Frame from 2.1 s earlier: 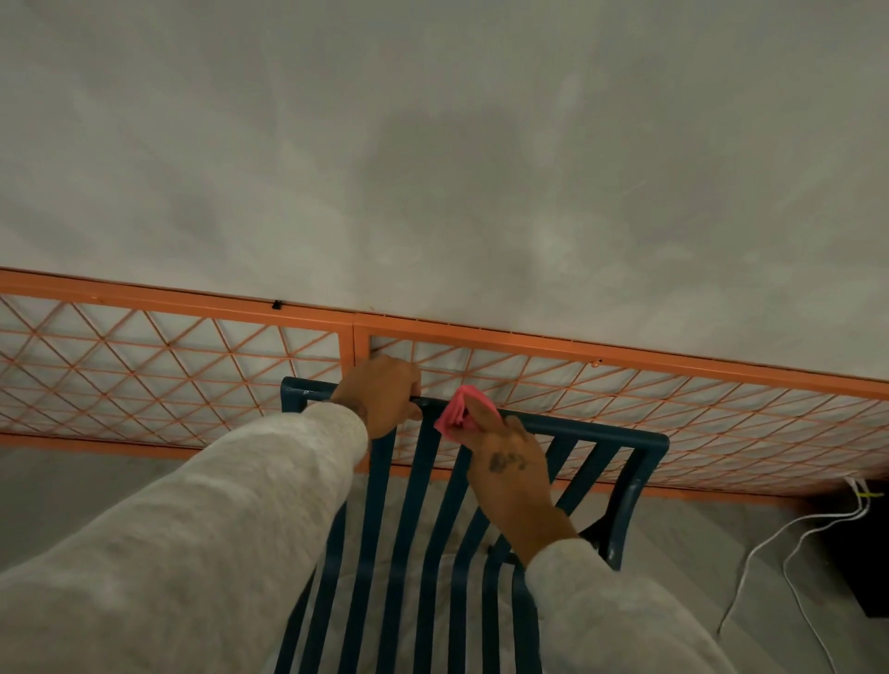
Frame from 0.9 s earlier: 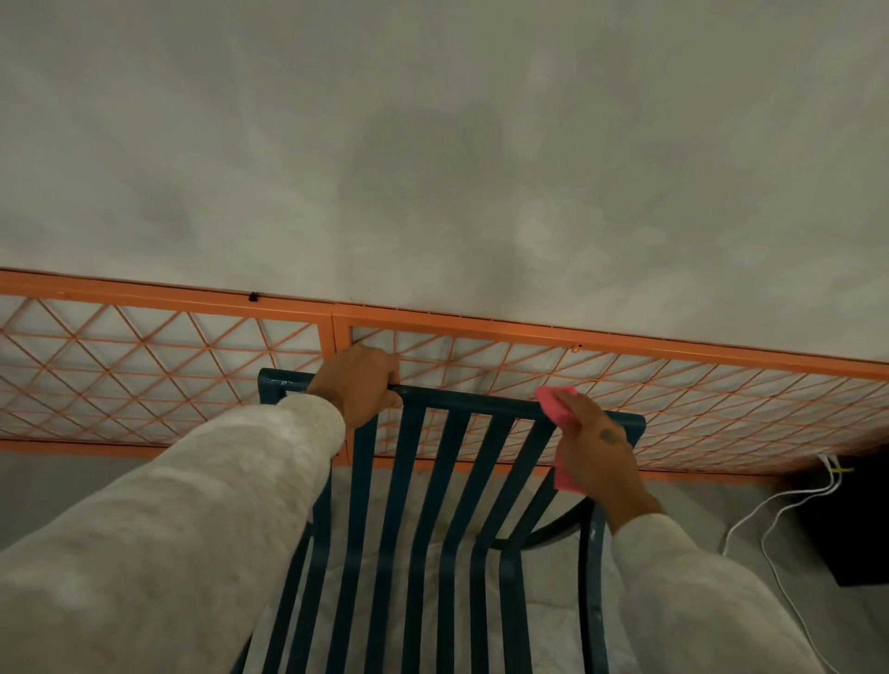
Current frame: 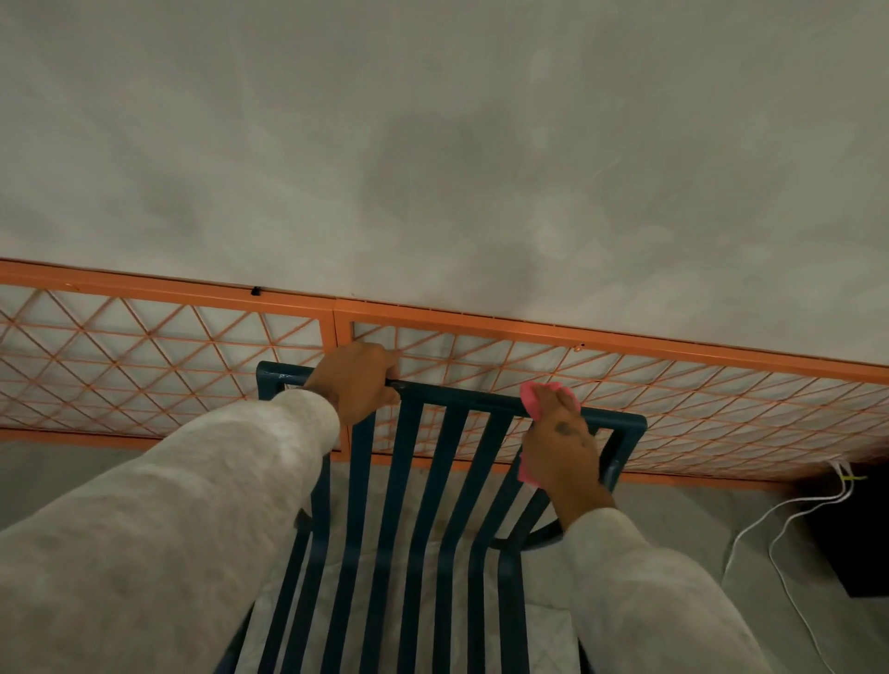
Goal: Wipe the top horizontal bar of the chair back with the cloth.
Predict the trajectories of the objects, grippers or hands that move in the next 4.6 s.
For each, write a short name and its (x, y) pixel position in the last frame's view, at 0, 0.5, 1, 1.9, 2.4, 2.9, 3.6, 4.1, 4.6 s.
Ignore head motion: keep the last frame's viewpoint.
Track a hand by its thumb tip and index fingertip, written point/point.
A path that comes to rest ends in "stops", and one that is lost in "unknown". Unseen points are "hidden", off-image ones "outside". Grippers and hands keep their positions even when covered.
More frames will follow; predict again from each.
pink cloth: (539, 424) (522, 430) (649, 450) (600, 428) (479, 419) (339, 390) (371, 398) (369, 389) (296, 377)
left hand: (400, 391)/(391, 382) (458, 408)/(457, 396) (466, 402)/(464, 396) (389, 397)/(389, 359) (291, 390)/(300, 353) (278, 387)/(284, 373) (275, 384)/(282, 369) (269, 385)/(282, 369) (236, 388)/(264, 352)
right hand: (541, 434)/(532, 383) (526, 426)/(508, 376) (641, 436)/(630, 401) (606, 404)/(603, 371) (488, 415)/(484, 377) (330, 405)/(347, 352) (367, 404)/(381, 366) (406, 457)/(356, 399) (349, 413)/(282, 379)

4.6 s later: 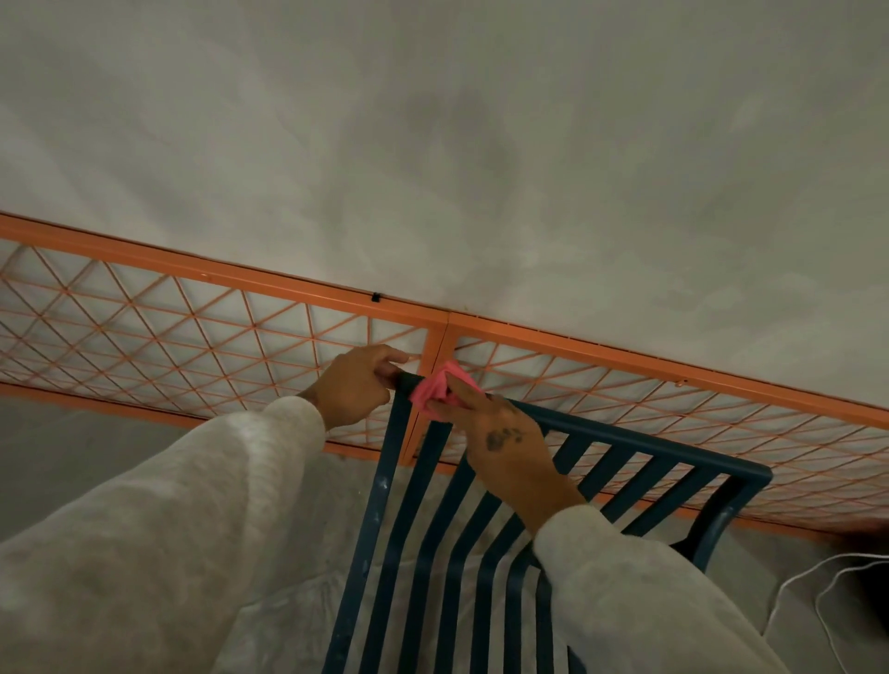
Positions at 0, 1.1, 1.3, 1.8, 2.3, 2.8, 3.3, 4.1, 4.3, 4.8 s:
pink cloth: (442, 392) (514, 435) (482, 414) (476, 417) (618, 452) (712, 472) (770, 515) (758, 507) (768, 541) (755, 526)
left hand: (380, 396)/(404, 362) (402, 386)/(410, 365) (398, 378)/(411, 366) (400, 381)/(408, 376) (563, 431)/(566, 423) (635, 439)/(644, 441) (730, 466)/(726, 460) (741, 466)/(731, 453) (735, 468)/(728, 455) (760, 469)/(753, 464)
right hand: (490, 433)/(431, 393) (519, 426)/(504, 384) (479, 433)/(479, 383) (487, 442)/(479, 368) (628, 482)/(625, 409) (717, 498)/(717, 432) (781, 495)/(779, 462) (772, 491)/(780, 470) (782, 522)/(791, 501) (756, 529)/(757, 498)

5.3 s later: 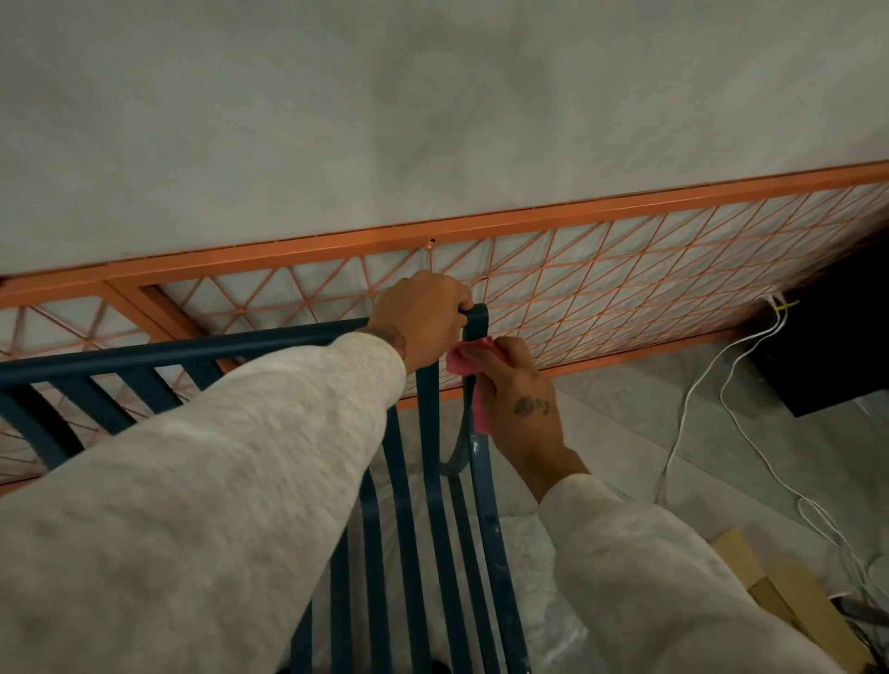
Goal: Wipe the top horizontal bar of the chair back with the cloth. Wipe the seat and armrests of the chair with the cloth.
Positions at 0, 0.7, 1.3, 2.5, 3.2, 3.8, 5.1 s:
pink cloth: (474, 375) (484, 446) (506, 651) outside (599, 575) (480, 402) (499, 509)
left hand: (460, 311)/(468, 306) (455, 349)/(462, 314) (348, 617)/(362, 575) outside (469, 561)/(463, 536) (449, 511)/(458, 495) (467, 544)/(484, 514)
right hand: (478, 364)/(466, 350) (478, 425)/(467, 417) (485, 614)/(486, 563) outside (557, 557)/(549, 518) (495, 411)/(467, 390) (503, 519)/(471, 512)

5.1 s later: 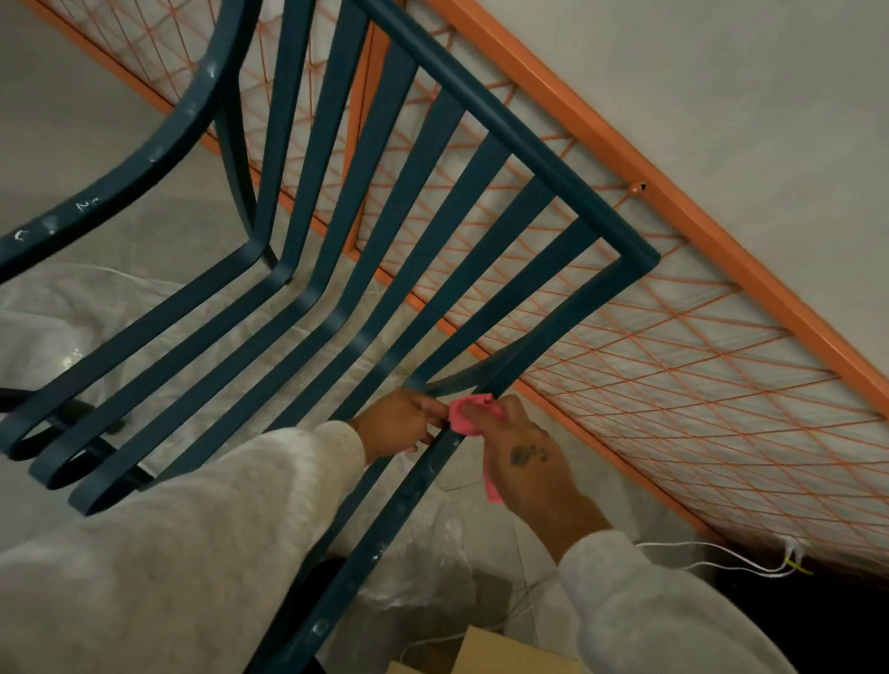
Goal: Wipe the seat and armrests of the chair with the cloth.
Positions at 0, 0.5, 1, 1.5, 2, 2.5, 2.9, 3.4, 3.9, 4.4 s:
pink cloth: (479, 428) (483, 413) (515, 331) (508, 338) (515, 341) (513, 343) (479, 386) (469, 441) (448, 468) (439, 490)
left hand: (430, 424)/(463, 420) (422, 429)/(453, 422) (422, 430)/(447, 424) (419, 432)/(443, 427) (422, 440)/(445, 429) (416, 453)/(441, 438) (409, 465)/(435, 451) (399, 478)/(435, 450) (390, 495)/(430, 459) (374, 518)/(409, 485)
right hand: (475, 439)/(457, 407) (499, 436)/(470, 384) (504, 383)/(494, 337) (515, 377)/(500, 335) (537, 379)/(510, 323) (542, 371)/(510, 324) (521, 412)/(475, 363) (452, 488)/(460, 421) (447, 479)/(441, 439) (435, 513)/(424, 461)

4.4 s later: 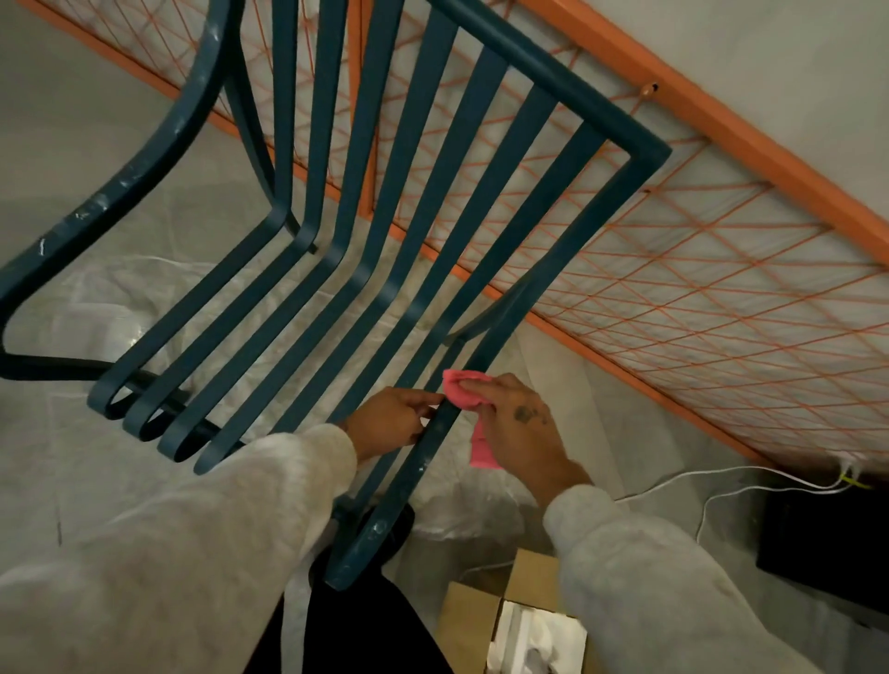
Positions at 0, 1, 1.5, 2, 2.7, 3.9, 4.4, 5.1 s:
pink cloth: (472, 406) (470, 431) (503, 387) (514, 371) (393, 574) (401, 606) (491, 407) (452, 423)
left hand: (415, 434)/(445, 406) (436, 413)/(471, 393) (448, 399)/(481, 378) (424, 428)/(455, 405) (347, 535)/(399, 514) (358, 526)/(381, 515) (371, 494)/(399, 473) (365, 498)/(399, 477)
right hand: (470, 426)/(455, 381) (484, 408)/(481, 394) (512, 366)/(516, 344) (528, 351)/(534, 326) (404, 547)/(403, 515) (412, 582)/(428, 551) (498, 406)/(496, 370) (462, 449)/(457, 398)

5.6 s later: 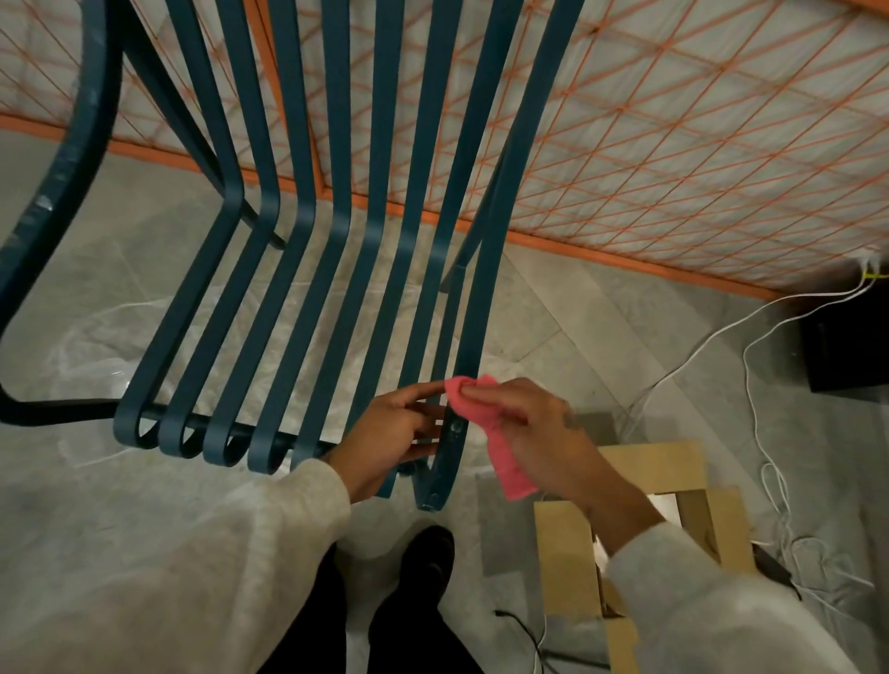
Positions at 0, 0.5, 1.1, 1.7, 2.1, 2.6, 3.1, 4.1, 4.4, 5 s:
pink cloth: (489, 424) (456, 441) (461, 407) (458, 400) (460, 392) (463, 381) (441, 469) (431, 485) (412, 520) (408, 539)
left hand: (431, 421)/(456, 386) (421, 460)/(447, 436) (415, 482)/(443, 450) (417, 482)/(442, 453) (412, 490)/(441, 456) (411, 492)/(440, 459) (390, 497)/(432, 472) (452, 438)/(478, 439) (448, 429)/(469, 434) (396, 462)/(437, 404)
right hand: (483, 411)/(461, 387) (441, 444)/(437, 414) (459, 407)/(461, 380) (459, 401)/(444, 380) (469, 392)/(450, 367) (472, 393)/(456, 360) (446, 470)/(427, 447) (427, 493)/(444, 465) (408, 523)/(422, 503) (427, 524)/(452, 522)

